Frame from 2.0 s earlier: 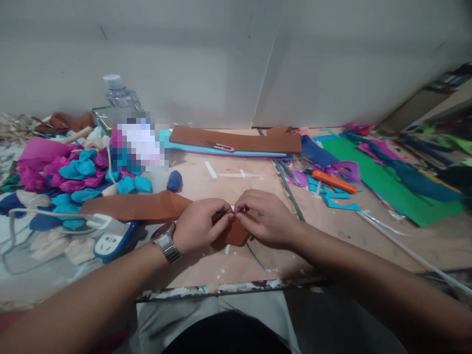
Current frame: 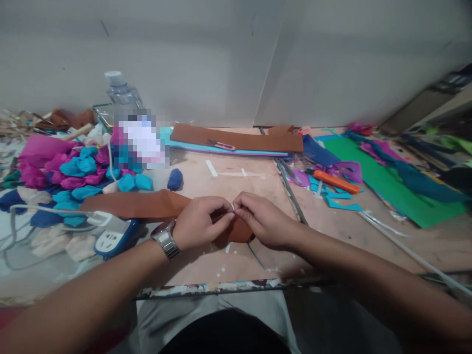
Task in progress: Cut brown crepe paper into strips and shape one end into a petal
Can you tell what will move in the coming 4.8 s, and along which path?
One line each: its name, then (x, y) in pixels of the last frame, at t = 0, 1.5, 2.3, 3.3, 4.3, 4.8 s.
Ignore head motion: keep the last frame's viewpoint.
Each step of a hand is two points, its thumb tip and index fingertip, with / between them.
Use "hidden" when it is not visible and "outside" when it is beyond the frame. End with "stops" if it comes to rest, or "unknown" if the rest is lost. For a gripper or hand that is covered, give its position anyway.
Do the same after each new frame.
left hand: (231, 215)/(233, 218) (233, 212)/(230, 218) (233, 214)/(232, 218) (235, 217)/(231, 223) (237, 217)/(230, 226) (238, 219)/(219, 230)

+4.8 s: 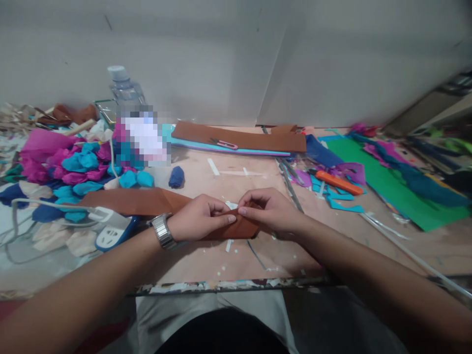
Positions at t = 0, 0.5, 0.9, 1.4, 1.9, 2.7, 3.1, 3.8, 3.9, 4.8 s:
left hand: (239, 218)/(220, 228) (234, 216)/(229, 226) (230, 215)/(232, 221) (235, 211)/(223, 224) (234, 211)/(229, 220) (236, 214)/(226, 225) (235, 211)/(224, 226) (232, 210)/(229, 223) (234, 213)/(231, 224) (223, 213)/(220, 224)

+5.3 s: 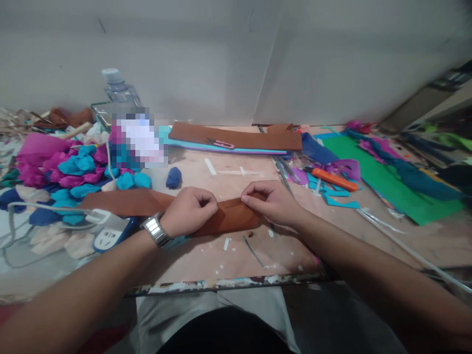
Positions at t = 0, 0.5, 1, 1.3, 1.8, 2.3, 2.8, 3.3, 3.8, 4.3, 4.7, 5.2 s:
left hand: (214, 204)/(211, 216) (233, 215)/(223, 225) (233, 216)/(217, 225) (232, 215)/(221, 224) (227, 216)/(233, 221) (232, 204)/(232, 217) (235, 216)/(228, 222) (231, 214)/(230, 218) (234, 209)/(232, 219) (235, 211)/(229, 219) (235, 213)/(226, 221) (235, 216)/(229, 222)
right hand: (243, 199)/(242, 203) (237, 206)/(237, 211) (236, 209)/(233, 208) (237, 209)/(233, 209) (237, 208)/(233, 208) (236, 209)/(233, 210) (237, 209)/(233, 210) (237, 209)/(232, 210) (238, 210)/(232, 211) (237, 211)/(232, 211) (236, 215)/(230, 214) (236, 216)/(229, 216)

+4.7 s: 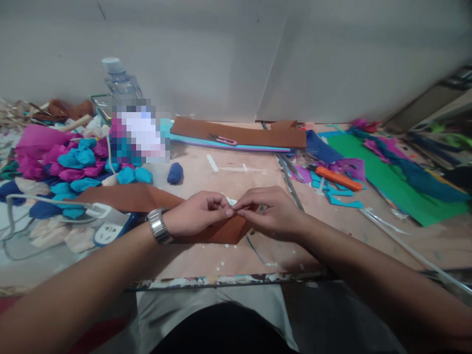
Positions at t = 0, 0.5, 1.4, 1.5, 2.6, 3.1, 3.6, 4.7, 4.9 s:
left hand: (237, 210)/(228, 218) (238, 213)/(231, 219) (235, 210)/(229, 218) (236, 209)/(231, 217) (233, 208)/(233, 213) (228, 209)/(228, 213) (231, 206)/(227, 208) (231, 212)/(230, 213) (230, 214)/(229, 214)

